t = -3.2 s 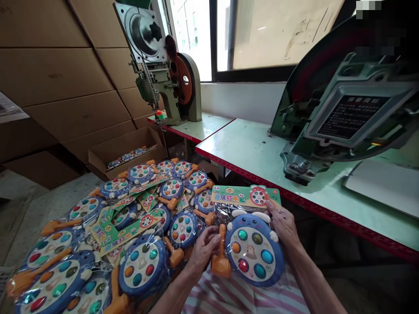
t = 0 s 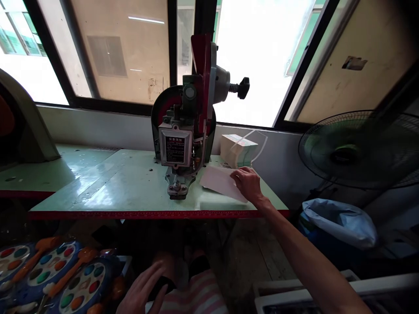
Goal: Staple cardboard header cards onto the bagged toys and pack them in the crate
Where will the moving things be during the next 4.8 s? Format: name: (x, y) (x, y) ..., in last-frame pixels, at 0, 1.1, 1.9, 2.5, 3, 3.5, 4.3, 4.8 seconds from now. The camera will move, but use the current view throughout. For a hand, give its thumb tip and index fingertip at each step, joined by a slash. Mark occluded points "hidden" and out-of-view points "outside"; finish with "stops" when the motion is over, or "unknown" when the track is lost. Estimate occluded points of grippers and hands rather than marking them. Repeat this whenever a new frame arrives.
bagged blue toy with orange hammer: hidden outside (241, 283) (227, 278) (216, 279) (209, 293) (170, 303) (164, 308)
folding header card, white inside, green print: (221, 182) (216, 268) (212, 263) (210, 259) hidden hidden (173, 265) (161, 251)
right hand: (233, 175)/(230, 178) outside/(274, 312) (275, 267)/(276, 269) (246, 268)/(246, 253) (225, 267)/(221, 270) (212, 261)/(203, 272) (210, 247)/(203, 245) (194, 237)/(188, 245)

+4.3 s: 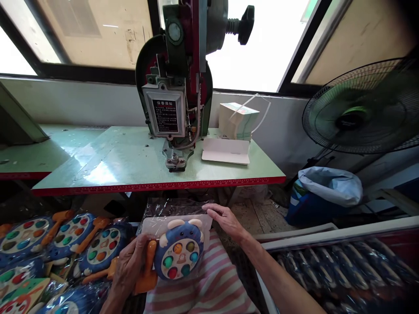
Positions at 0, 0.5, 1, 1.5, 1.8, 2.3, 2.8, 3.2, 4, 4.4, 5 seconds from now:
bagged blue toy with orange hammer: (175, 253) (171, 257) (167, 255) (164, 256) (165, 258) stops
folding header card, white inside, green print: (175, 226) (163, 216) (153, 211) (148, 211) (148, 212) (149, 204) (152, 201) (152, 200) (155, 209) (153, 212) (156, 210)
left hand: (147, 236)/(155, 241) (135, 227)/(143, 229) (118, 225)/(129, 226) (114, 226)/(124, 225) (113, 226)/(123, 226) (117, 224)/(109, 202) (117, 221)/(124, 216) (115, 220)/(124, 214) (114, 225)/(112, 209) (114, 228)/(123, 223) (123, 227)/(128, 219)
right hand: (208, 210)/(203, 209) (193, 203)/(188, 210) (187, 197)/(183, 201) (185, 197)/(182, 203) (186, 196)/(184, 206) (186, 195)/(185, 202) (186, 196)/(187, 200) (186, 195)/(190, 201) (188, 199)/(187, 192) (187, 203)/(185, 199) (187, 202)/(188, 198)

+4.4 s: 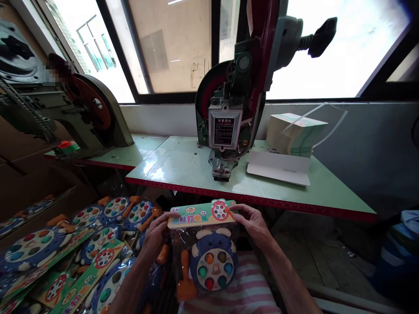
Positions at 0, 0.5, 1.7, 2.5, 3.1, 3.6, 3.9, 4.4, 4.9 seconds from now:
bagged blue toy with orange hammer: (209, 263) (209, 263) (240, 205) (238, 197) (220, 194) (223, 194) (217, 192) (202, 195) (206, 214)
folding header card, white inside, green print: (202, 214) (204, 213) (241, 170) (239, 162) (218, 161) (220, 160) (213, 159) (198, 163) (200, 174)
left hand: (173, 219)/(178, 217) (179, 220)/(181, 214) (217, 166)/(211, 169) (217, 157)/(210, 159) (198, 158)/(190, 161) (205, 163)/(205, 168) (203, 161)/(203, 167) (189, 166)/(189, 169) (189, 179)/(189, 186)
right hand: (233, 213)/(230, 210) (233, 213)/(232, 209) (268, 172)/(272, 173) (263, 164)/(268, 164) (242, 159)/(247, 161) (242, 158)/(247, 159) (239, 164)/(234, 169) (222, 169)/(219, 174) (220, 181)/(217, 189)

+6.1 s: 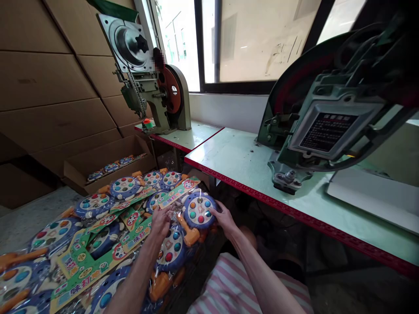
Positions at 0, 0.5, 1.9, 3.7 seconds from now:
folding header card, white inside, green print: (178, 193) (170, 199) (178, 196) (178, 196)
folding header card, white inside, green print: (376, 197) (376, 197) (376, 197) (361, 192)
right hand: (209, 208)/(211, 200) (202, 205)/(201, 199) (233, 218)/(230, 213) (406, 194)/(401, 194)

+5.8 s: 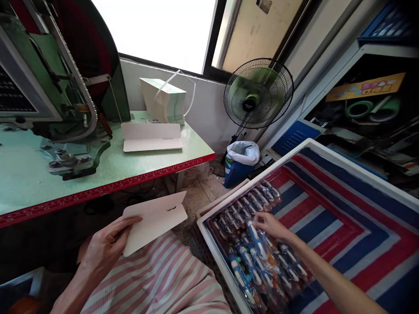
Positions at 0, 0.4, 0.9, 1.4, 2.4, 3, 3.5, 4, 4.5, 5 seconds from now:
bagged blue toy with orange hammer: (259, 244) (188, 225) (165, 233) (161, 236) (151, 250) (146, 254) (136, 267) (99, 288) (95, 303) (87, 306)
folding header card, white inside, green print: (155, 220) (176, 207) hidden hidden hidden hidden hidden (105, 238) (94, 254) (53, 264)
left hand: (134, 225)/(141, 219) (174, 254)/(170, 222) (148, 236)/(150, 238) (152, 239)/(152, 240) (143, 241)/(154, 226) (134, 239)/(144, 230) (119, 244)/(129, 250) (45, 279)/(70, 276) (20, 306)/(53, 296) outside/(2, 308)
right hand: (252, 224)/(256, 227) (209, 202)/(211, 202) (189, 203)/(189, 199) (163, 229)/(164, 226) (151, 215)/(155, 221) (144, 212)/(146, 218) (134, 232)/(136, 231) (163, 199)/(162, 198) (141, 215)/(138, 215) (118, 210)/(118, 218)

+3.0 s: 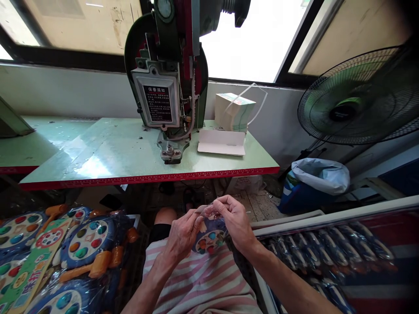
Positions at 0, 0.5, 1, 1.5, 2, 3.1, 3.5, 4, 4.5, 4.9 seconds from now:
bagged blue toy with orange hammer: (209, 234) (202, 239) (176, 241) (173, 250) (171, 248) (163, 249) (163, 246) stops
folding header card, white inside, green print: hidden hidden (182, 209) (176, 217) (159, 211) (148, 205) (144, 203) (152, 195) (153, 192) (153, 191)
left hand: (201, 218)/(207, 215) (192, 217)/(196, 225) (156, 218)/(163, 224) (145, 227)/(153, 232) (128, 219)/(137, 224) (113, 220)/(124, 221) (115, 218)/(120, 212) (120, 213)/(118, 204) (114, 212)/(123, 208) (117, 212)/(123, 205)
right hand: (215, 199)/(214, 205) (206, 211)/(205, 212) (224, 195)/(222, 195) (206, 202)/(202, 202) (193, 192)/(191, 198) (185, 192)/(184, 204) (184, 190)/(180, 198) (186, 190)/(184, 197) (187, 189)/(188, 192) (187, 188)/(191, 191)

